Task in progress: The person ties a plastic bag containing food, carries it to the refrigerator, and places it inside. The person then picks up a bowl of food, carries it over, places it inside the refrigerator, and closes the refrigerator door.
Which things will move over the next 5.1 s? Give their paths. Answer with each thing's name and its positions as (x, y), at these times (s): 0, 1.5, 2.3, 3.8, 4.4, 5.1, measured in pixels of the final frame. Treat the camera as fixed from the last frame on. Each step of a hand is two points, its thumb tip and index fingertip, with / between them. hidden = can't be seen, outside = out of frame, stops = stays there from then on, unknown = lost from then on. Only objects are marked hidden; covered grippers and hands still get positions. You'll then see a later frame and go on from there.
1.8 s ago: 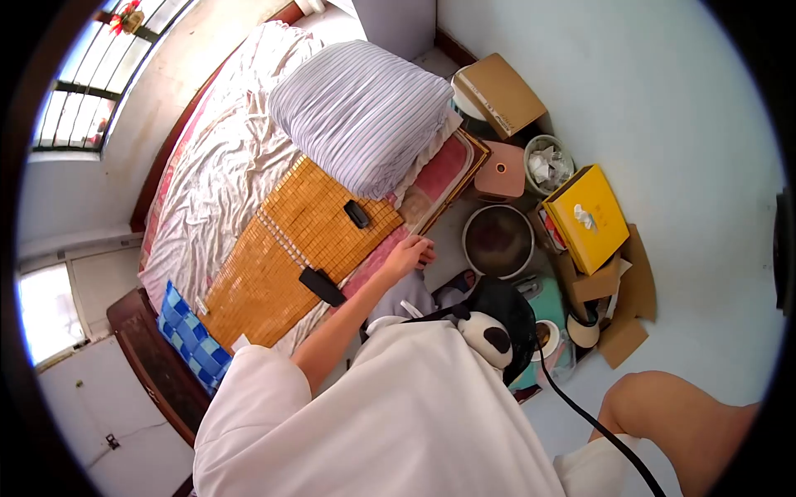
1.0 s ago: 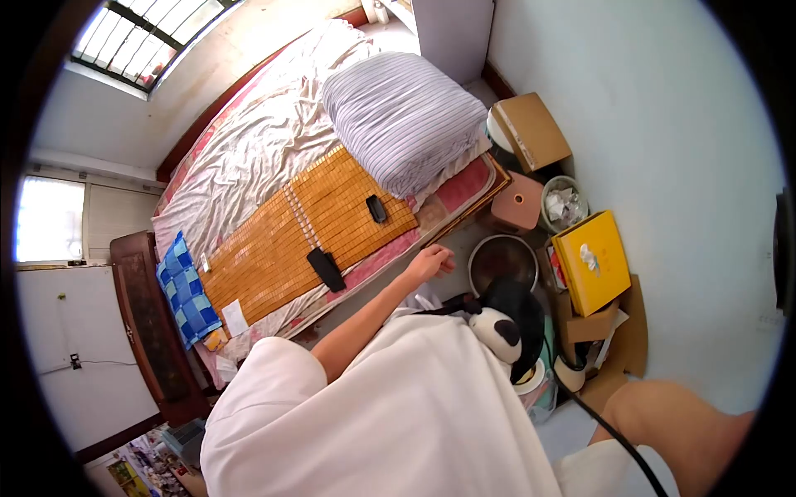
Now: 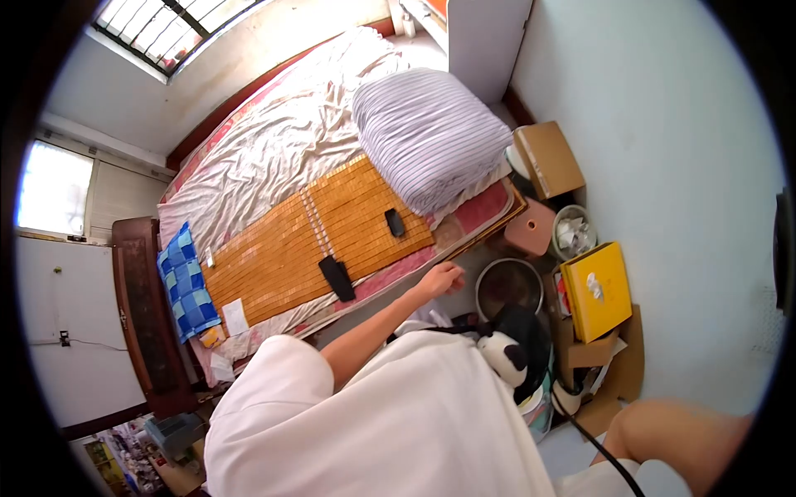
clear plastic bag of food: (533, 424) (533, 424) (539, 423) (556, 458) (519, 441) outside
left hand: (460, 265)/(464, 270) (531, 366)/(524, 365) (539, 404)/(539, 403) (572, 423)/(574, 419) (543, 410)/(554, 407) outside

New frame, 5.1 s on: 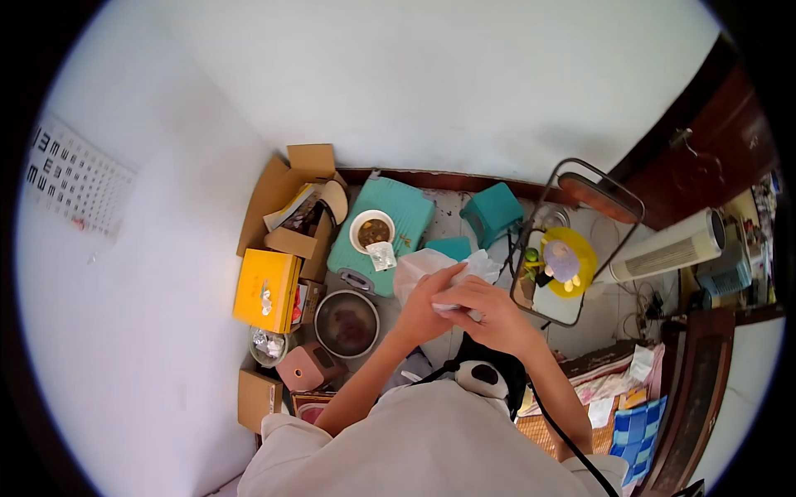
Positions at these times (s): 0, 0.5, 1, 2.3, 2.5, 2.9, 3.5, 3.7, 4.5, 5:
clear plastic bag of food: (435, 276) (575, 326) (603, 329) (643, 397) (661, 407) (687, 416) (694, 380) (707, 356) (751, 301) (771, 271)
left hand: (467, 302)/(462, 268) (537, 290)/(535, 306) (567, 293)/(563, 285) (602, 368)/(594, 364) (628, 367)/(626, 363) (647, 398)/(657, 396) (655, 325)/(657, 321) (665, 318)/(666, 315) (724, 321)/(729, 320) (745, 281)/(744, 280)
right hand: (456, 309)/(447, 295) (552, 314)/(559, 306) (542, 329)/(545, 323) (595, 379)/(613, 373) (618, 390)/(632, 388) (653, 407)/(652, 407) (666, 431)/(663, 430) (689, 400)/(685, 399) (737, 319)/(736, 319) (766, 289)/(766, 288)

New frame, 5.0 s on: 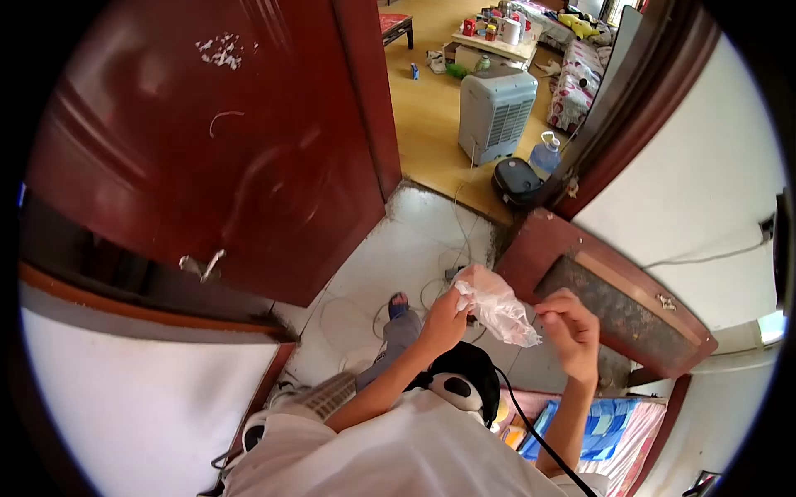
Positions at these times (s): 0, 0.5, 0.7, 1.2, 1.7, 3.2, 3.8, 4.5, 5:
clear plastic bag of food: (495, 304) (420, 101) (419, 68) (428, 29) (437, 9) outside outside outside outside
left hand: (469, 298)/(468, 292) (422, 102)/(422, 103) (420, 58)/(422, 61) (439, 8)/(444, 13) (435, 2)/outside outside outside outside outside
right hand: (544, 312)/(538, 308) (454, 113)/(456, 108) (435, 93)/(448, 76) (447, 49)/(448, 43) (441, 16)/(441, 18) outside outside outside outside

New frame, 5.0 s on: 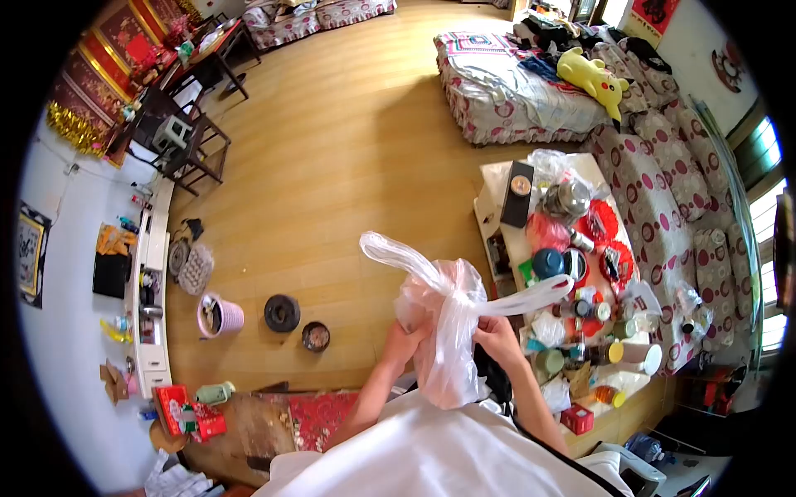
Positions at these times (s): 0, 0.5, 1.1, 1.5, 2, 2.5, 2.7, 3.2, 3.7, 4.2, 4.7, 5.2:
clear plastic bag of food: (445, 323) (406, 114) (395, 7) outside outside outside outside outside outside outside outside outside
left hand: (430, 319)/(427, 310) (393, 112)/(394, 115) (388, 6)/(387, 7) outside outside outside outside outside outside outside outside outside
right hand: (466, 325)/(460, 321) (455, 55)/(453, 58) outside outside outside outside outside outside outside outside outside outside

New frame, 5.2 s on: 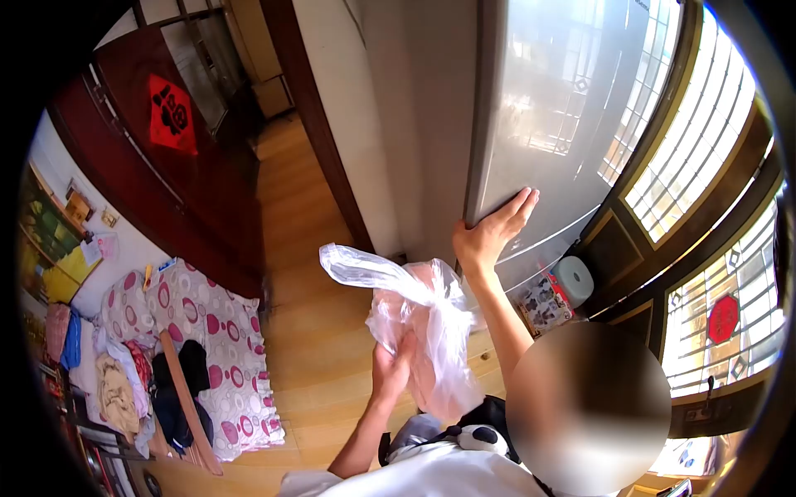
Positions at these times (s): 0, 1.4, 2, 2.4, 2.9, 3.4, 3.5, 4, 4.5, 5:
clear plastic bag of food: (425, 326) (560, 205) (539, 107) (498, 64) (498, 64) (498, 64) (498, 64) hidden hidden hidden
silver upper refrigerator door: (566, 112) (686, 219) (699, 200) (699, 200) (708, 301) (680, 297) (653, 200) (533, 156) (544, 163) hidden
left hand: (409, 334)/(407, 322) (559, 212)/(542, 195) (537, 105)/(513, 91) (571, 113)/(529, 94) (637, 197)/(634, 181) unknown
right hand: (470, 211)/(530, 186) (671, 348)/(680, 337) (608, 305)/(603, 294) (688, 330)/(692, 312) (723, 350)/(731, 333) (662, 334)/(700, 316) (640, 326)/(679, 308) (484, 214)/(522, 198) (452, 188)/(477, 172) (276, 476)/(279, 473)

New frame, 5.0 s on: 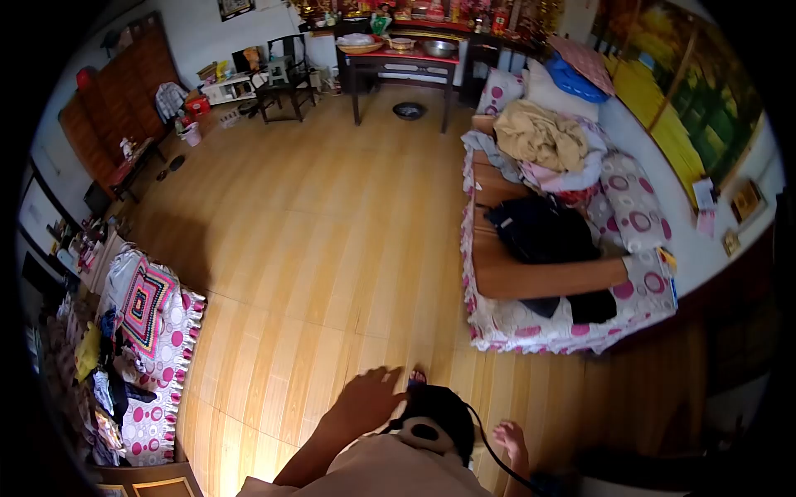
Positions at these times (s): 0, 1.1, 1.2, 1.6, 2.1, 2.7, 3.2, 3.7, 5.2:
left hand: (400, 393)/(393, 369) (198, 190)/(194, 196) (189, 192)/(183, 199) (163, 198)/(159, 208) (141, 164)/(138, 168) (138, 150)/(138, 155) (128, 145)/(130, 142) (120, 149)/(120, 149) (81, 192)/(81, 194)
right hand: (500, 423)/(498, 422) (236, 187)/(237, 186) (219, 176)/(219, 175) (189, 171)/(188, 174) (165, 161)/(169, 165) (140, 151)/(140, 155) (132, 138)/(132, 140) (118, 147)/(118, 151) (86, 181)/(87, 182)

